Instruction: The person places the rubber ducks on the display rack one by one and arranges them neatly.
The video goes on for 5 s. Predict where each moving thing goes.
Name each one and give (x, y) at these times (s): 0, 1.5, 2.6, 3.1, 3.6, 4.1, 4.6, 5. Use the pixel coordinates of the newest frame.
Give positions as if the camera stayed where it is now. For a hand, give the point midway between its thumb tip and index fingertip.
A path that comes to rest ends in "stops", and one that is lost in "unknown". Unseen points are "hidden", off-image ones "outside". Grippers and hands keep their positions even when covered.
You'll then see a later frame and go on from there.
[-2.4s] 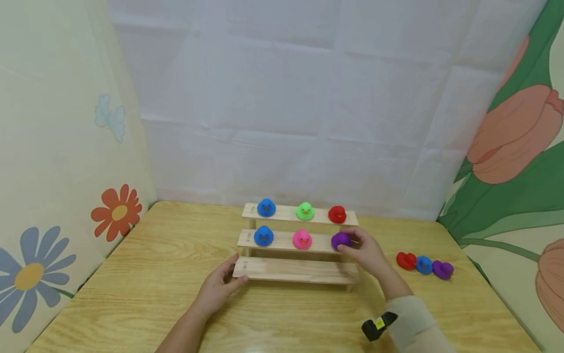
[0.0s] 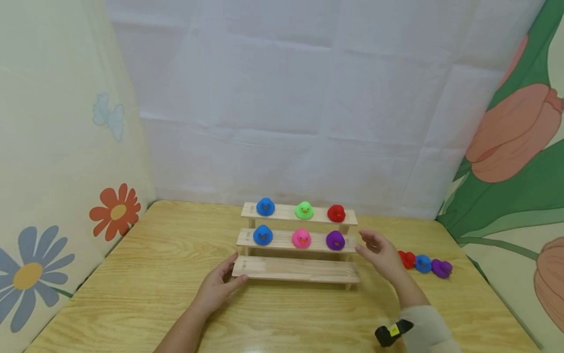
red rubber duck: (406, 260) (404, 257) (401, 259) (396, 257) (396, 257) (396, 257) (395, 258) (391, 259)
right hand: (339, 237) (379, 249) (381, 254) (376, 252) (376, 253) (375, 253) (374, 254) (369, 255)

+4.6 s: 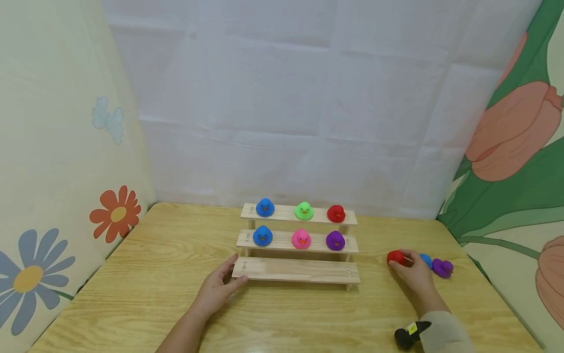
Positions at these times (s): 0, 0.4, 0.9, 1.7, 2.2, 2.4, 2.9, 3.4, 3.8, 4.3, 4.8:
red rubber duck: (396, 258) (391, 258) (382, 260) (362, 262) (351, 264) (346, 265) (330, 267) (309, 267) (293, 266) (276, 266) (262, 266)
right hand: (374, 254) (369, 255) (361, 257) (342, 259) (331, 261) (325, 262) (309, 264) (288, 264) (272, 263) (255, 263) (240, 263)

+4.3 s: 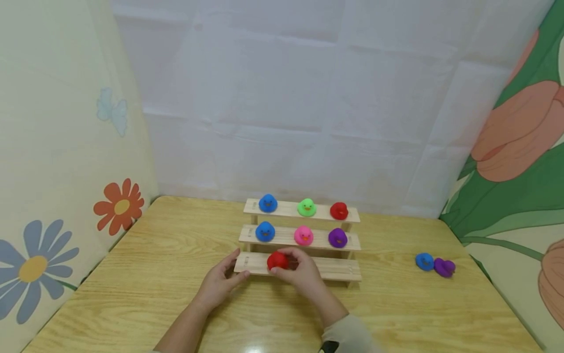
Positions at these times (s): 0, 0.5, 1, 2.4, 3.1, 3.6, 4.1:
red rubber duck: (278, 262) (263, 262) stops
right hand: (257, 259) (242, 258) (239, 259) (248, 257) (280, 260) (309, 259) (335, 256)

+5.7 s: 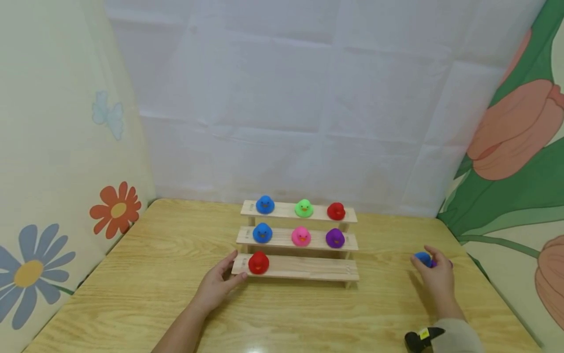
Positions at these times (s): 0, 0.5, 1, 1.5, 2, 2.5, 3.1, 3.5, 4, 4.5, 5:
blue rubber duck: (423, 259) (423, 259) (413, 261) (412, 261) (411, 261) (403, 258) (390, 257) (381, 255) (371, 257) (360, 259) (348, 262)
right hand: (399, 250) (398, 252) (390, 254) (391, 257) (390, 257) (383, 255) (369, 252) (361, 250) (351, 251) (341, 254) (327, 257)

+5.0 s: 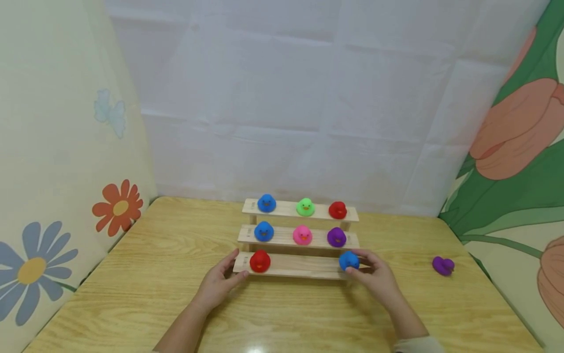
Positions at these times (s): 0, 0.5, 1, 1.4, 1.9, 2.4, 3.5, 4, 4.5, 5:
blue rubber duck: (349, 261) (332, 263) (316, 265) (308, 265) (301, 265) stops
right hand: (328, 256) (312, 259) (296, 261) (288, 261) (281, 262) (280, 262) (293, 260) (317, 261) (346, 257) (376, 256)

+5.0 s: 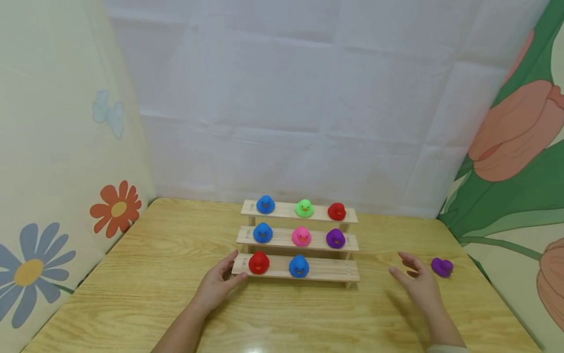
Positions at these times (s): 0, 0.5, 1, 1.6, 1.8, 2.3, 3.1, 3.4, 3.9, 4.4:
purple rubber duck: (442, 267) (442, 267) (442, 267) (442, 266) (441, 265) (434, 264) (430, 263) (429, 263) (426, 264) (414, 262)
right hand: (375, 257) (407, 257) (424, 256) (425, 261) (423, 261) (415, 260) (410, 259) (410, 260) (406, 260) (392, 259)

